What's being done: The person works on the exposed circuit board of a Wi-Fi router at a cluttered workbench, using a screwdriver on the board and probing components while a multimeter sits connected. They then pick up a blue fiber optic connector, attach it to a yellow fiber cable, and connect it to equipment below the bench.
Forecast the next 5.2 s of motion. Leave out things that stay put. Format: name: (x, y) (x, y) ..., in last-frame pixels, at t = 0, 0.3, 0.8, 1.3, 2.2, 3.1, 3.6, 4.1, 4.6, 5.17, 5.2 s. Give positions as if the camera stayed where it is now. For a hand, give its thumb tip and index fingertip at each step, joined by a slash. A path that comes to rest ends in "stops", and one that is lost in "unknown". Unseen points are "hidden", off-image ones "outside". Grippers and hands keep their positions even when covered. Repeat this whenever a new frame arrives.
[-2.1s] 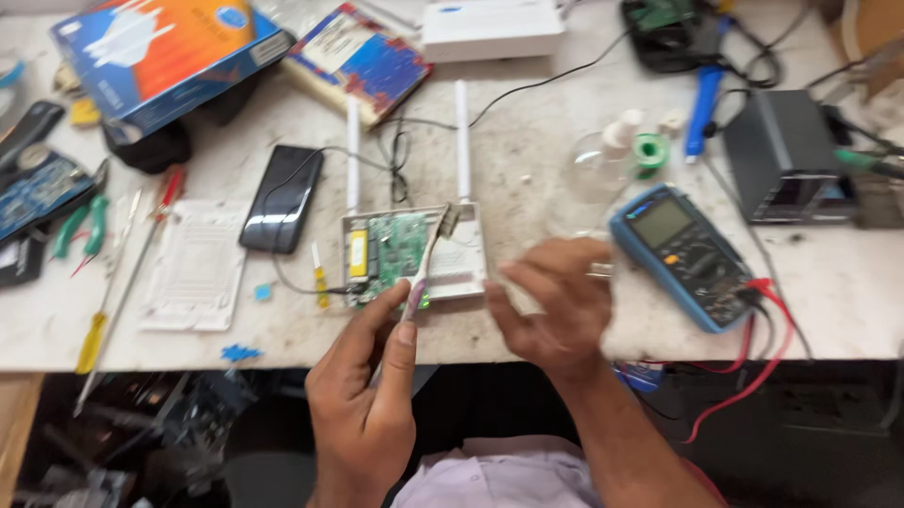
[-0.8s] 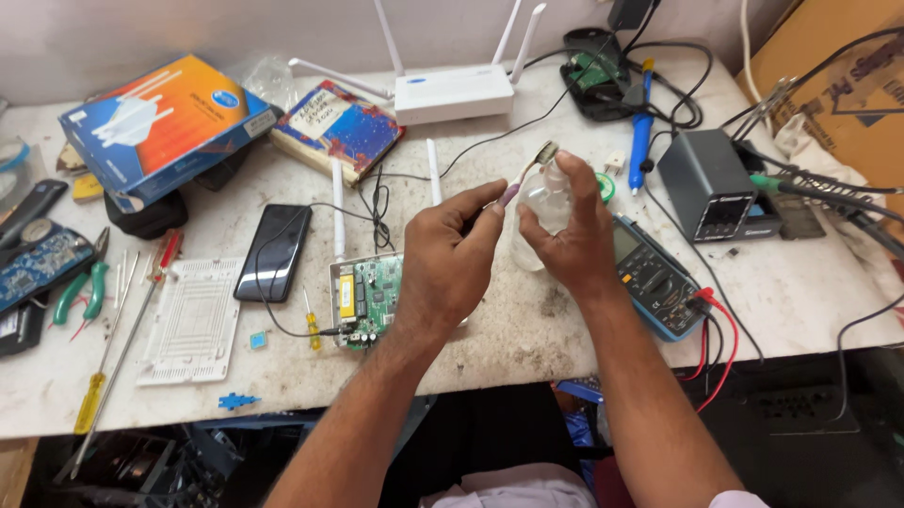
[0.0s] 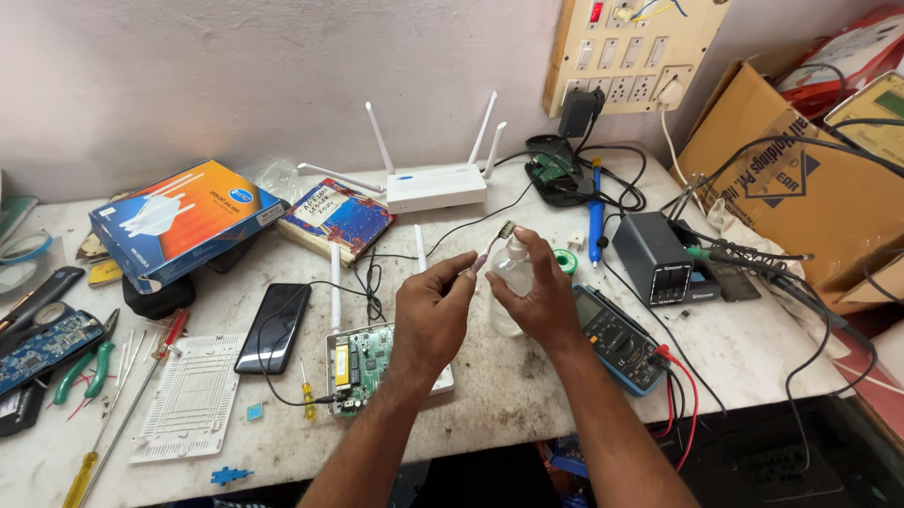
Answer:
toothbrush: (486, 253) (484, 260) (490, 268) (497, 267) (445, 484) (421, 367) (431, 384) (446, 374) (455, 364) (459, 369) (462, 372)
clear spray bottle: (514, 279) (518, 282) (521, 285) (524, 286) (577, 294) stops
left hand: (468, 271)/(470, 254) (469, 281)/(472, 263) (474, 287)/(478, 268) (481, 285)/(484, 268) outside (430, 398)/(423, 371) (442, 412)/(433, 383) (454, 415)/(445, 385) (460, 407)/(449, 378) (468, 414)/(459, 386) (469, 413)/(460, 385)
right hand: (485, 278)/(518, 226) (492, 284)/(528, 234) (494, 293)/(532, 239) (499, 292)/(536, 241) outside/(527, 472) (452, 374)/(447, 356) (463, 389)/(458, 371) (476, 391)/(471, 373) (480, 385)/(475, 368) (489, 392)/(483, 373) (490, 393)/(484, 373)

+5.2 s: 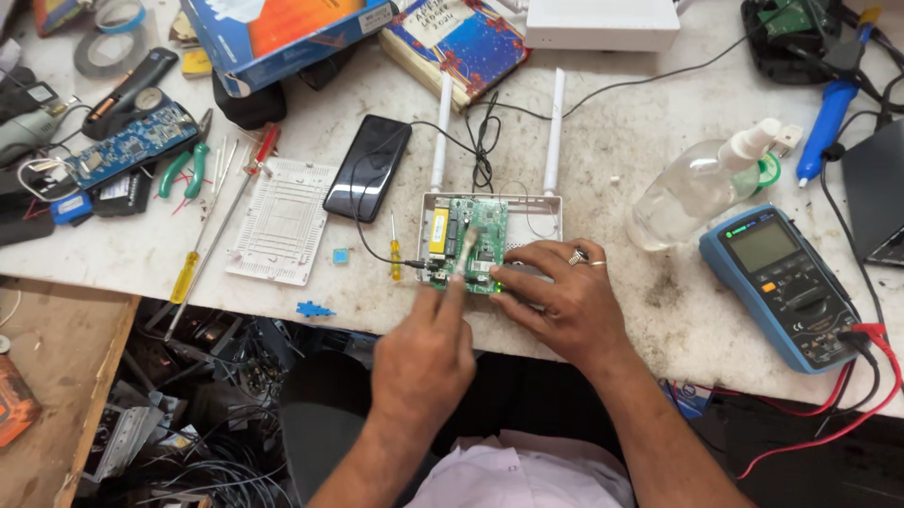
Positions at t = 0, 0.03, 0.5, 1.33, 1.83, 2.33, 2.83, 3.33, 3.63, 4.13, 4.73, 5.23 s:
toothbrush: (459, 268) (462, 273) (459, 283) (388, 335) (90, 451) hidden hidden hidden hidden hidden hidden hidden
left hand: (453, 334)/(452, 293) (455, 333)/(454, 292) (456, 344)/(453, 300) (376, 388)/(367, 344) (136, 505)/(127, 484) outside (580, 463)/(562, 405) (602, 493)/(574, 422) (612, 497)/(586, 419) (589, 499)/(540, 433) (480, 467)/(474, 465) (568, 499)/(515, 382)
right hand: (496, 311)/(494, 283) (497, 313)/(495, 284) (503, 316)/(503, 289) (524, 326)/(524, 301) (514, 302)/(526, 272) (580, 416)/(591, 377) (575, 451)/(577, 411) (584, 469)/(594, 430) (586, 472)/(598, 433) (561, 458)/(570, 420) (556, 467)/(567, 429) (549, 465)/(558, 428)

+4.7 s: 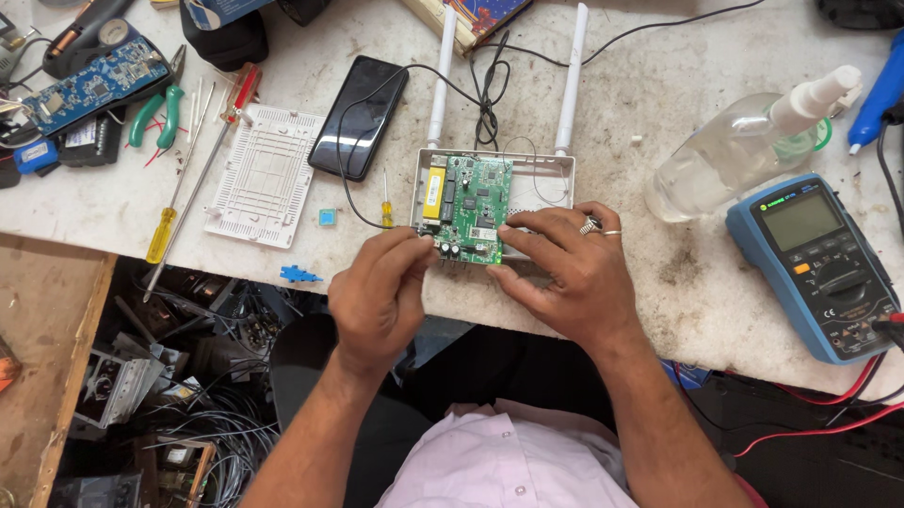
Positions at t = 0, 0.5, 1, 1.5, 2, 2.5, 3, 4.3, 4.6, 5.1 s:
left hand: (424, 253)/(417, 245) (501, 296)/(465, 207) (511, 315)/(473, 215) (499, 307)/(469, 216) (492, 302)/(469, 217) (491, 297)/(468, 213) (484, 293)/(463, 207) (476, 285)/(455, 199) (469, 277)/(440, 199) (460, 285)/(450, 217)
right hand: (493, 272)/(504, 238) (489, 272)/(497, 238) (496, 282)/(504, 249) (490, 280)/(498, 247) (489, 281)/(499, 247) (488, 276)/(496, 243) (481, 270)/(489, 237) (471, 264)/(481, 232) (474, 268)/(482, 234) (474, 276)/(481, 243)

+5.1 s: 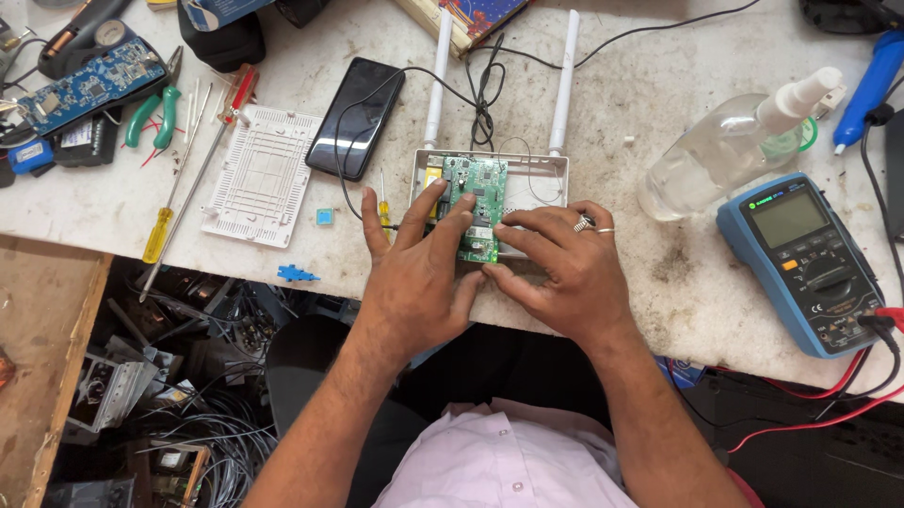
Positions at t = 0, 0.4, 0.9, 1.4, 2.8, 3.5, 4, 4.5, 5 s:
left hand: (477, 279)/(468, 210) (481, 278)/(470, 210) (474, 283)/(463, 214) (474, 282)/(463, 214) (464, 286)/(452, 218) (451, 272)/(441, 210) (449, 267)/(439, 201) stops
right hand: (491, 270)/(499, 236) (493, 267)/(501, 233) (486, 273)/(494, 240) (487, 271)/(495, 238) (475, 276)/(494, 230) (461, 262)/(478, 245) (458, 255)/(474, 238) (459, 257)/(476, 245) (465, 253)/(484, 241)

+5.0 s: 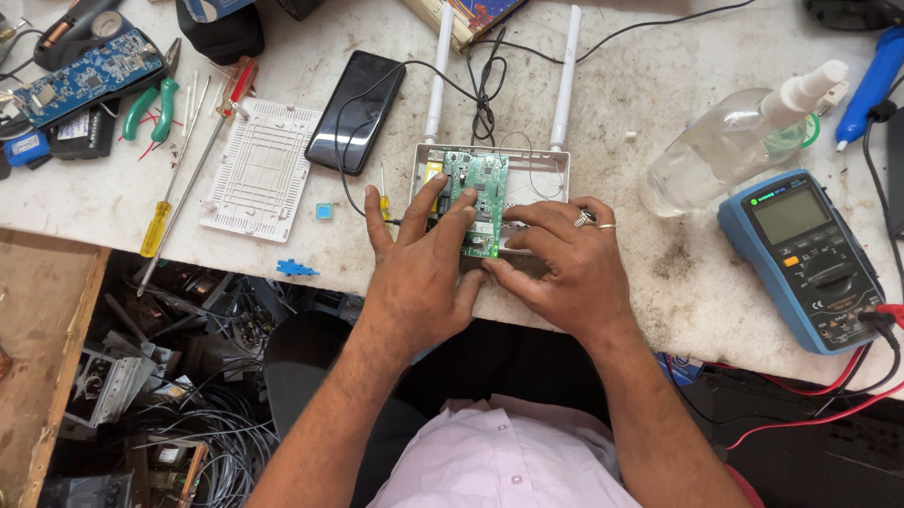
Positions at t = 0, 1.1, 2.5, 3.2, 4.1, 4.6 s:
left hand: (477, 276)/(469, 208) (473, 272)/(444, 193) (528, 305)/(484, 200) (508, 300)/(478, 200) (493, 293)/(466, 198) (485, 294)/(450, 171)
right hand: (490, 265)/(510, 254) (500, 266)/(516, 244) (508, 265)/(528, 218) (501, 265)/(520, 234) (489, 259)/(505, 233) (485, 255)/(499, 228)

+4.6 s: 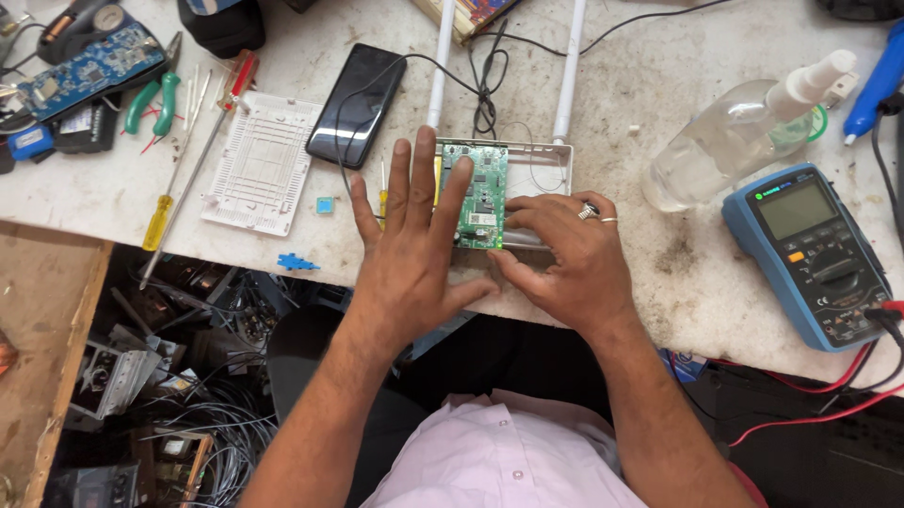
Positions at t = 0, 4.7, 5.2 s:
right hand: (496, 255)/(512, 227) outside (287, 476)/(283, 454)

